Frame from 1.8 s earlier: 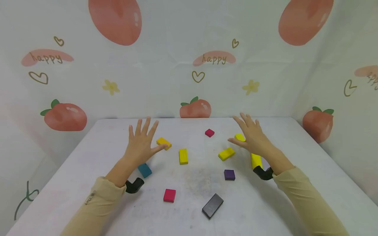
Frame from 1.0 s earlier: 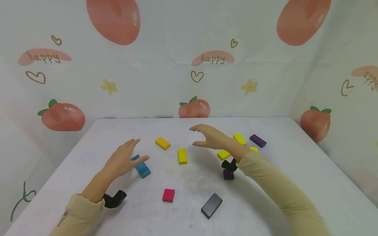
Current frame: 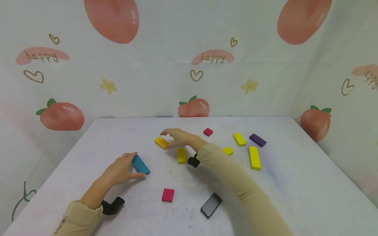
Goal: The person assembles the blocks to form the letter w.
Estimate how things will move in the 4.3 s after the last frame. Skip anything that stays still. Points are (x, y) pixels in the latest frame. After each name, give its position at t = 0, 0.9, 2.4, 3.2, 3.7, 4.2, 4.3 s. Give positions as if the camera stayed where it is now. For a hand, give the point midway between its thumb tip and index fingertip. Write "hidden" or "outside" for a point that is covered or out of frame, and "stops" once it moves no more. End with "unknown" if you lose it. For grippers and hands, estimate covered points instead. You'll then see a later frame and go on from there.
blue rectangular block: (141, 165) (141, 165) (162, 160) stops
left hand: (138, 167) (138, 168) (159, 163) stops

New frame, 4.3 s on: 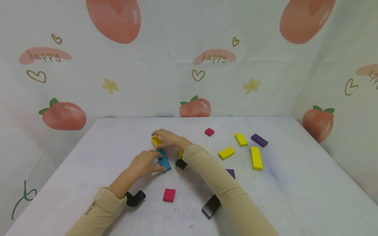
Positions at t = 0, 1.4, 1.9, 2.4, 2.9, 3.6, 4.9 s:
pink square block: (169, 195) (169, 195) (169, 195) (169, 195) (169, 195) (168, 195) (175, 181)
left hand: (160, 165) (161, 166) (160, 164) (157, 154) stops
right hand: (151, 142) (152, 143) (161, 143) (168, 163) (169, 186) (167, 196) (174, 183)

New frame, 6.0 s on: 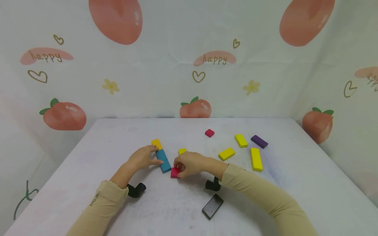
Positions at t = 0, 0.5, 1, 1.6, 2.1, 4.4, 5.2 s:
yellow rectangular block: (182, 151) (182, 151) (182, 151) (182, 151) (184, 156) (186, 162) (186, 162)

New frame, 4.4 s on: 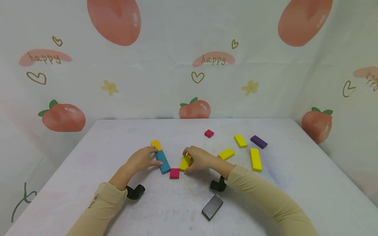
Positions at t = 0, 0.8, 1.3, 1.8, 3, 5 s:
dark brown rectangular block: (212, 207) (212, 207) (212, 207) (212, 207) (211, 192) (192, 144)
right hand: (182, 165) (182, 164) (195, 166) (209, 188) (209, 195) (190, 145)

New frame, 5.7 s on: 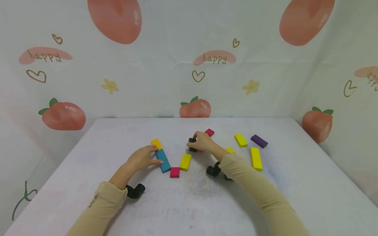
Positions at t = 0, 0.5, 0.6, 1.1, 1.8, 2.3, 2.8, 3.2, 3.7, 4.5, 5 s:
right hand: (188, 143) (188, 145) (188, 145) (190, 145) (189, 147) (189, 146) (189, 147) (189, 147) (189, 147) (207, 133) (209, 133)

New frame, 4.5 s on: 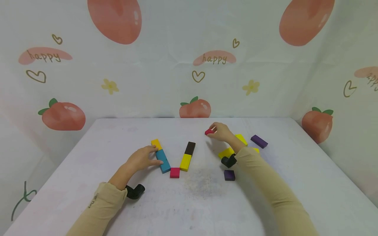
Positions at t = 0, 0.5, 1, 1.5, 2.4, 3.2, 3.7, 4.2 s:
pink square block: (209, 132) (209, 132) (209, 132) (208, 133) (203, 138) (200, 141) stops
right hand: (207, 133) (209, 133) (210, 134) (209, 135) (204, 139) (201, 142) stops

